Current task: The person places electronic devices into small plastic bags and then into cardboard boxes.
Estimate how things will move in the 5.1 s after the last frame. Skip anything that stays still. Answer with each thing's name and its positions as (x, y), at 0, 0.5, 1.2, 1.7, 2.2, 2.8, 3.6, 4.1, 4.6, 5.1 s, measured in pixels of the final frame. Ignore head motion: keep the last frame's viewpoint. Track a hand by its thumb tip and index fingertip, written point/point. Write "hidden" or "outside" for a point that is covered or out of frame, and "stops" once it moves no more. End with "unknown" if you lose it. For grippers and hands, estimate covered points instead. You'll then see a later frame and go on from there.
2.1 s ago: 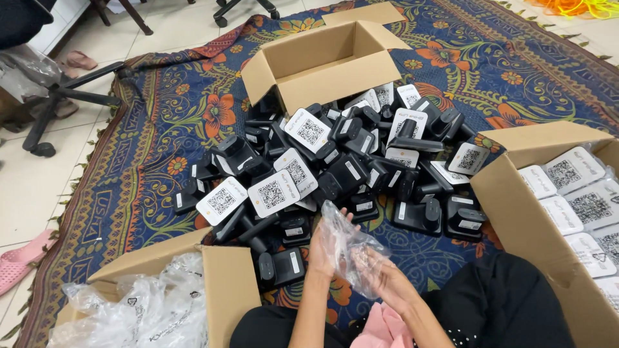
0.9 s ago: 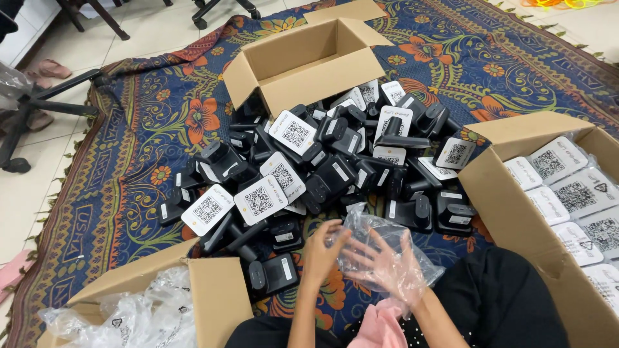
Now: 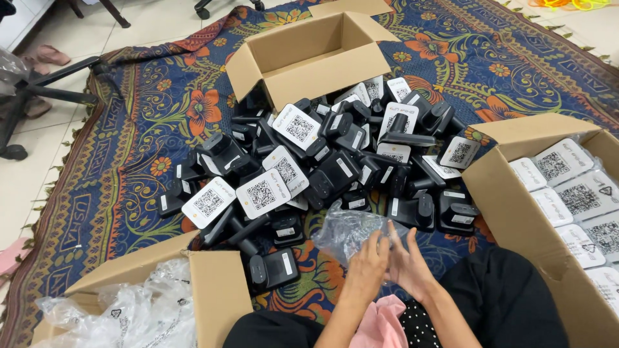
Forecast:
black QR code device with white face: (273, 269) (272, 271) (281, 266) (293, 269) (416, 188) (429, 192) (401, 205) (371, 229) (378, 263) (382, 265)
small clear plastic bag: (353, 237) (362, 244) (361, 242) (363, 248) (332, 189) (399, 140) (357, 186) (364, 227) (374, 254) (373, 243)
left hand: (381, 266)/(384, 241) (374, 261)/(377, 252) (388, 258)/(386, 257) (398, 324)/(401, 307) (337, 232)/(347, 212) (363, 165)/(397, 134) (410, 212)/(411, 183) (394, 241)/(397, 222) (355, 238)/(376, 212) (322, 210)/(317, 185)
right hand: (416, 229)/(386, 222) (294, 270)/(290, 257) (312, 290)/(291, 260) (318, 293)/(305, 264) (428, 208)/(410, 202) (441, 207)/(422, 191) (416, 216)/(405, 209) (375, 222)/(375, 216) (379, 231)/(369, 228) (413, 194)/(412, 188)

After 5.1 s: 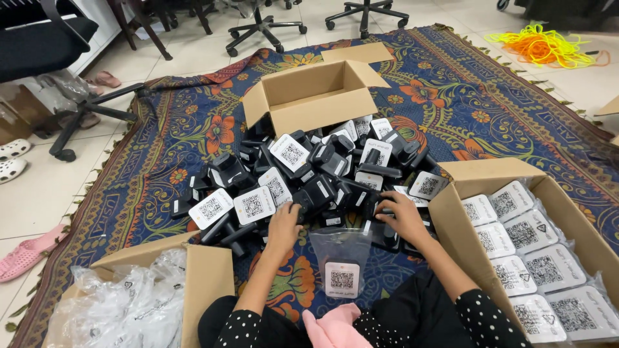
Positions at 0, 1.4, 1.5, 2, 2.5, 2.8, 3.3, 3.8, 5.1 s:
black QR code device with white face: (341, 279) (346, 280) (347, 279) (344, 263) (397, 209) (486, 197) (483, 194) (471, 196) hidden
small clear plastic bag: (341, 261) (345, 267) (347, 273) (345, 262) (400, 215) (491, 201) (485, 196) (473, 197) hidden
left hand: (301, 228)/(299, 206) (335, 238)/(329, 232) (352, 259)/(348, 244) (338, 247)/(330, 243) (377, 215)/(383, 212) (460, 208)/(453, 206) (450, 230)/(466, 202) (454, 232)/(469, 204) (150, 303)/(146, 292)
right hand: (379, 221)/(378, 216) (348, 246)/(345, 237) (348, 247)/(345, 243) (365, 242)/(364, 246) (405, 222)/(415, 207) (490, 212)/(511, 196) (476, 210)/(506, 195) (465, 214)/(491, 195) (183, 316)/(175, 306)

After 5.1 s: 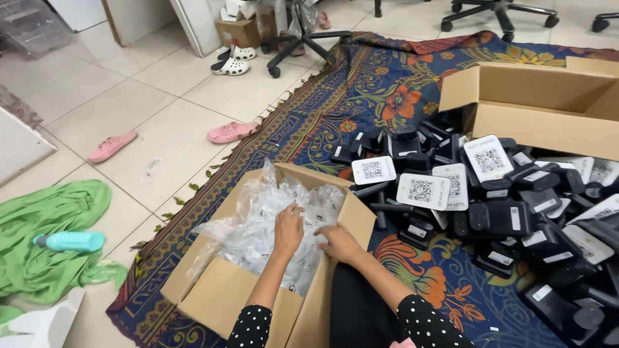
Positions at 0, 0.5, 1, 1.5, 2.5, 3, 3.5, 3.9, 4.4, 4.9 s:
small clear plastic bag: hidden hidden (298, 209) (285, 211) (339, 223) (355, 219) (380, 223) (407, 233) (434, 251) (448, 256)
left hand: (301, 220)/(302, 209) (308, 225)/(307, 224) (294, 215)/(293, 211) (283, 204)/(286, 207) (337, 215)/(345, 209) (330, 199)/(336, 201) (342, 194)/(349, 197) (364, 198)/(369, 199) (400, 211)/(403, 205) (402, 218)/(415, 200)
right hand: (319, 247)/(317, 235) (321, 250)/(327, 250) (320, 251)/(324, 249) (320, 253)/(324, 245) (372, 214)/(357, 211) (402, 218)/(394, 220) (432, 225)/(413, 220) (419, 243)/(399, 228) (435, 242)/(401, 230) (448, 245)/(418, 220)

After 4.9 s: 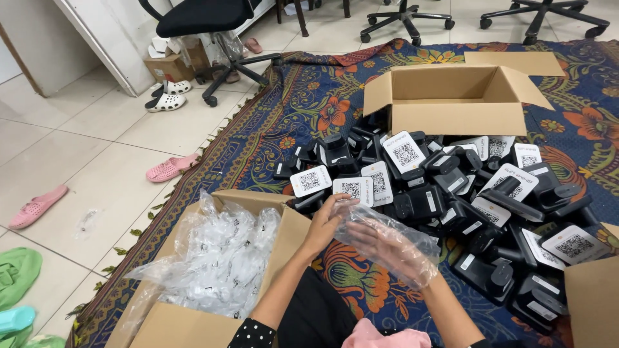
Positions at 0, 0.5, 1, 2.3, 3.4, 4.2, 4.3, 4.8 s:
black QR code device with white face: (484, 275) (484, 275) (484, 275) (484, 275) (438, 269) (387, 265) (387, 262) (391, 259)
small clear plastic bag: (387, 243) (395, 251) (389, 243) (386, 230) (381, 239) (355, 234) stops
left hand: (342, 217)/(351, 197) (345, 208)/(351, 203) (332, 195)/(337, 191) (414, 261)/(415, 230) (391, 247)/(399, 226) (354, 240)/(359, 216) stops
right hand: (380, 233)/(357, 215) (384, 237)/(361, 209) (394, 229)/(363, 216) (423, 237)/(421, 223) (441, 287)/(445, 265) (406, 273)/(387, 247) (405, 275)/(388, 244) (397, 285)/(402, 252)

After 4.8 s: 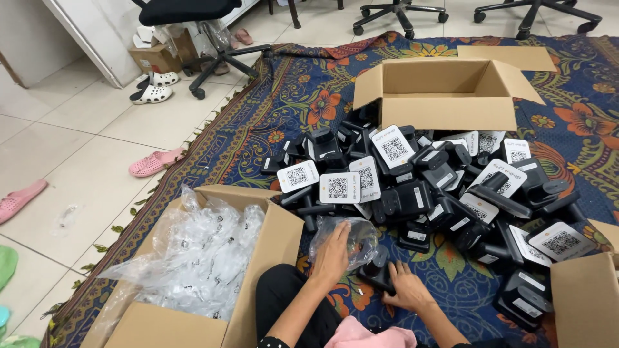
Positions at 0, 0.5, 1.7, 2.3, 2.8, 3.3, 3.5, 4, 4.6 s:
black QR code device with white face: (378, 270) (390, 259) (395, 233) (379, 233) (364, 264) (361, 277) (361, 275) (385, 257) (382, 275)
small clear plastic bag: (343, 244) (347, 240) (355, 222) (348, 228) (368, 254) (367, 262) (366, 259) (381, 252) (380, 256)
left hand: (341, 247)/(347, 224) (340, 246)/(344, 222) (352, 221)/(370, 190) (380, 234)/(395, 199) (363, 230)/(363, 204) (356, 245)/(359, 230) (342, 250)/(356, 236) (351, 241)/(348, 238) (349, 235)/(349, 233)
right hand: (385, 295)/(391, 260) (399, 277)/(402, 259) (415, 241)/(407, 233) (393, 225)/(389, 229) (367, 228)/(370, 227) (384, 253)/(379, 254) (388, 253)/(383, 255) (421, 249)/(411, 247) (415, 241)/(410, 238)

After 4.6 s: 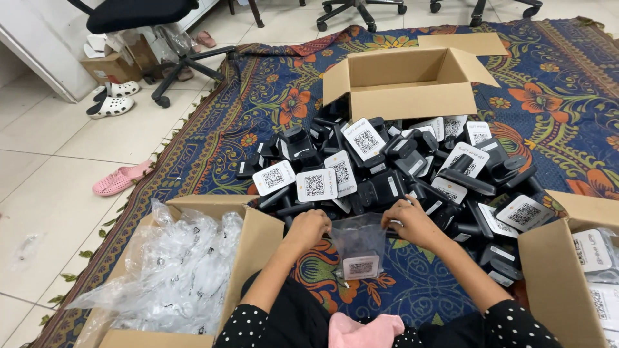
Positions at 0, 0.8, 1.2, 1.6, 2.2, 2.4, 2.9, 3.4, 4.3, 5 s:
black QR code device with white face: (361, 265) (362, 258) (362, 257) (351, 261) (354, 265) (356, 266) (355, 265) (361, 263) (358, 257) (364, 238)
small clear plastic bag: (359, 246) (356, 231) (357, 234) (350, 244) (352, 246) (354, 253) (354, 253) (362, 259) (358, 257) (367, 243)
left hand: (327, 230)/(327, 228) (341, 232)/(336, 223) (337, 227)/(341, 224) (334, 228)/(340, 230) (332, 226)/(342, 228) (338, 230)/(346, 233) (339, 232)/(337, 226) (363, 246)/(358, 237) (354, 237)/(350, 232) (338, 232)/(342, 229)
right hand: (390, 228)/(385, 226) (372, 227)/(381, 214) (371, 225)/(369, 220) (362, 230)/(358, 228) (361, 230)/(362, 220) (357, 234)/(352, 229) (348, 231)/(346, 224) (361, 238)/(357, 233) (371, 244)/(361, 242) (357, 261)/(366, 249)

